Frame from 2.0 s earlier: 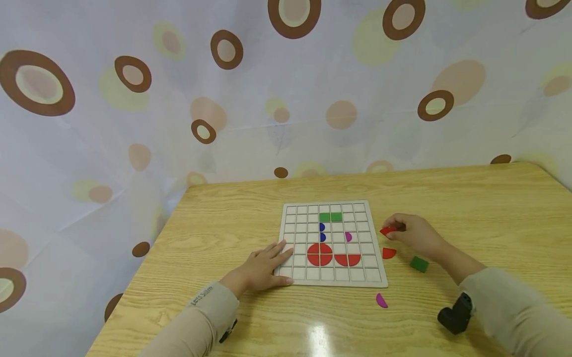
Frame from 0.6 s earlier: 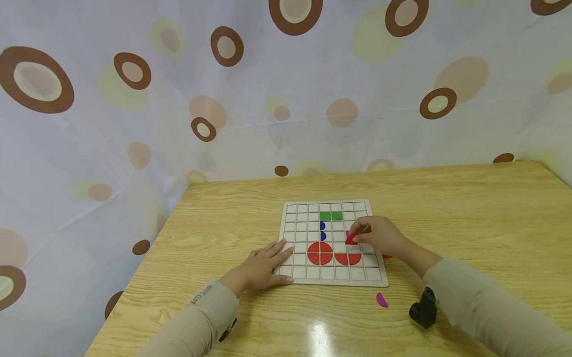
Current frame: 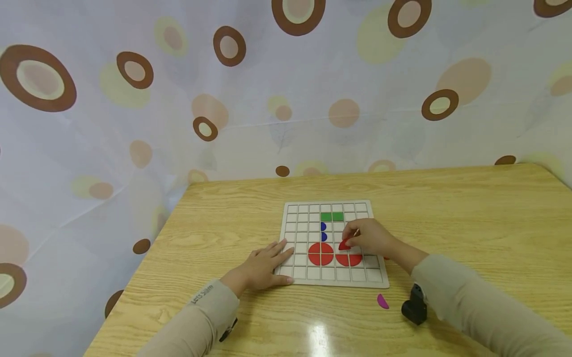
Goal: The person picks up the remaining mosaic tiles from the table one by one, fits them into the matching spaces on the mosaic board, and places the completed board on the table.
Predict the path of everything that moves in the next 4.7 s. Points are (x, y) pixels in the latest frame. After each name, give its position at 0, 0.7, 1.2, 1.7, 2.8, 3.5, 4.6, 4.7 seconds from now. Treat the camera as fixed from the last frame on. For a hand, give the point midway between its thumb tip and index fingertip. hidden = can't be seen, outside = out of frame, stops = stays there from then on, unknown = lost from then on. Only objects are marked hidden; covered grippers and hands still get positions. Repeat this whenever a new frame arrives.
right hand: (349, 239) (346, 241) (346, 243) (346, 243) (347, 241) (354, 242) (388, 242) (391, 241)

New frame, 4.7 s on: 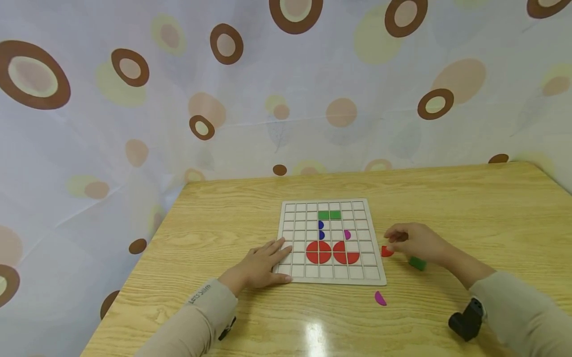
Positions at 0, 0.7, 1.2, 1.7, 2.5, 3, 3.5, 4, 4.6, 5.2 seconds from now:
red quarter-circle tile: (386, 252) (386, 251) (385, 251) (387, 249) (384, 243) (378, 241) (373, 238) (367, 237) (360, 235) (358, 240)
right hand: (387, 239) (388, 244) (385, 247) (388, 245) (387, 240) (382, 238) (375, 237) (369, 235) (362, 232) (361, 237)

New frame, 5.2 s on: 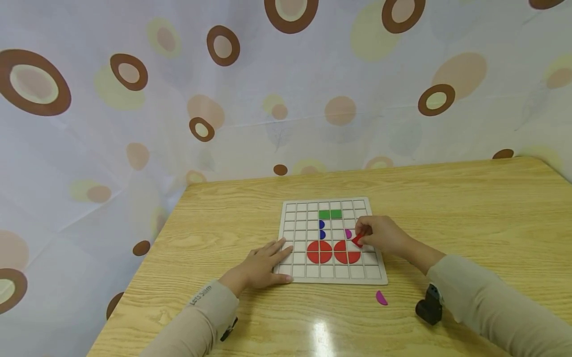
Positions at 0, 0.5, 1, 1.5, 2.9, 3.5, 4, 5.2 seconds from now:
right hand: (361, 236) (356, 237) (354, 239) (353, 239) (357, 239) (367, 245) (378, 254) (382, 298)

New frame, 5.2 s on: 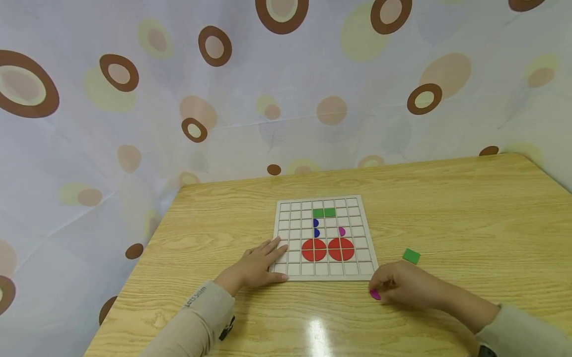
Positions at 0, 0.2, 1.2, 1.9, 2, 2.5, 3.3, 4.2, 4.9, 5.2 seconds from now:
magenta semicircle tile: (375, 295) (376, 294) (382, 296) (385, 297) (385, 297) (380, 292) (365, 240) (355, 223) (347, 217) (344, 218)
right hand: (376, 292) (375, 291) (382, 295) (386, 292) (387, 292) (382, 287) (369, 240) (357, 220) (347, 214) (346, 215)

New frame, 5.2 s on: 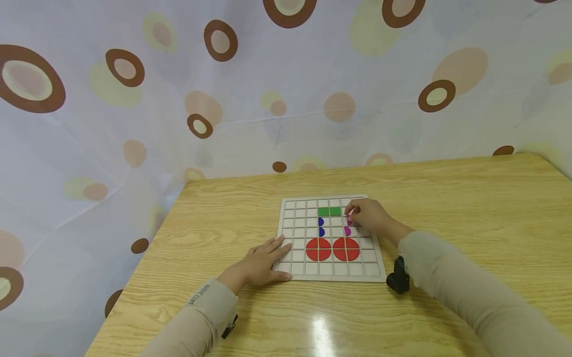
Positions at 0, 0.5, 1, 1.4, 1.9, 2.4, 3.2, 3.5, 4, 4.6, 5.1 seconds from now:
right hand: (352, 214) (350, 215) (349, 217) (349, 218) (350, 217) (354, 219) (368, 234) (376, 239) (392, 243) (411, 250) (418, 257)

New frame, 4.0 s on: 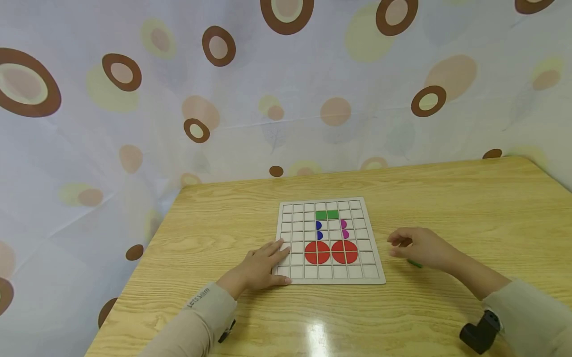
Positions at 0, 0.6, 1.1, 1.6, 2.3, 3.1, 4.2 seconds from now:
green square tile: (415, 264) (415, 264) (414, 258) (411, 259) (401, 254) (372, 234) (353, 213)
right hand: (389, 244) (407, 251) (415, 257) (410, 258) (402, 248) (378, 228) (358, 209)

